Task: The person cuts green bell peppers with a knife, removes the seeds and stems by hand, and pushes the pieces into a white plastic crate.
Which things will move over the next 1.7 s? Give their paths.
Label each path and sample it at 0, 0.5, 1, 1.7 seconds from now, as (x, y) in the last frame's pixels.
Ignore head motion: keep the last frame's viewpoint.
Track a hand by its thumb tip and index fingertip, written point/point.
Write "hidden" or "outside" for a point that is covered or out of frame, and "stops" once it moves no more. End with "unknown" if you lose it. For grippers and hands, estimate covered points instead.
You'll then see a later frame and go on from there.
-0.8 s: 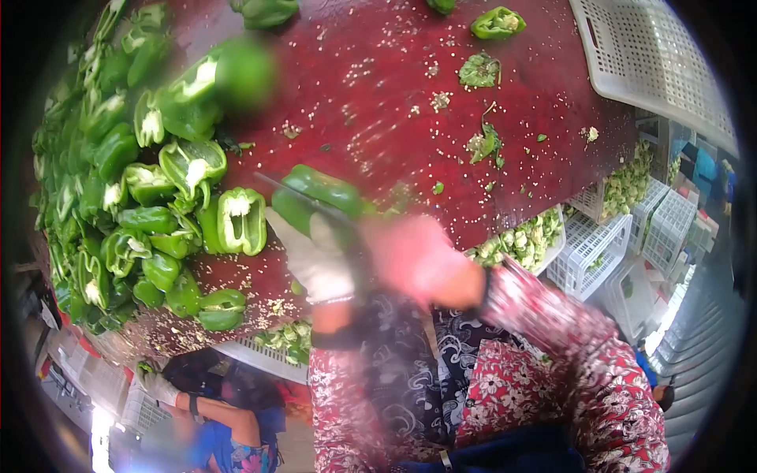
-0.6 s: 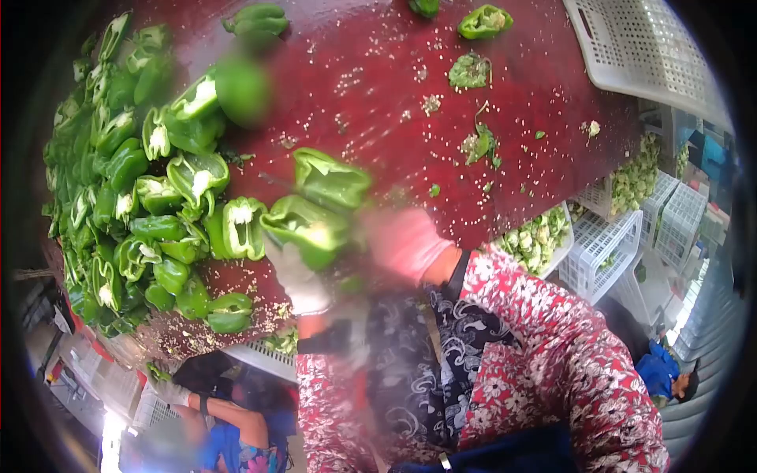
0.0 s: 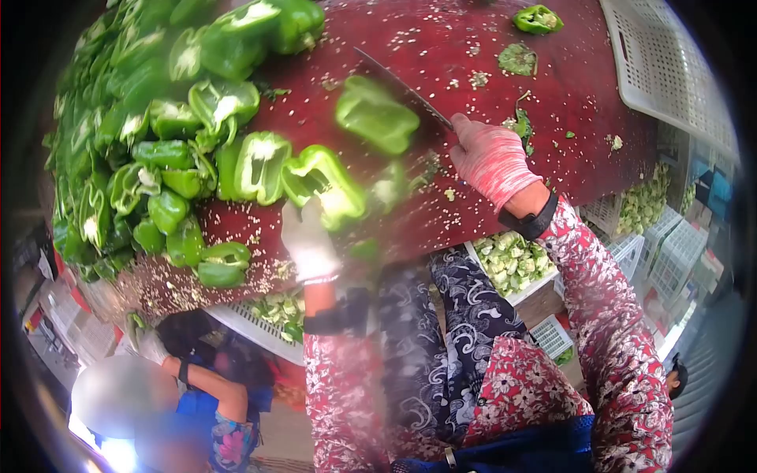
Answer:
kitchen knife: (412, 95) (353, 288) (374, 275) (292, 235)
green bell pepper half: (324, 186) (313, 343) (295, 240) (292, 227)
green bell pepper half: (376, 115) (305, 284) (258, 341) (258, 341)
left hand: (311, 198)/(309, 191) (309, 357)/(303, 343) (292, 254)/(271, 253) (284, 253)/(268, 245)
right hand: (459, 145)/(459, 128) (392, 306)/(387, 297) (387, 295)/(391, 280) (342, 259)/(343, 251)

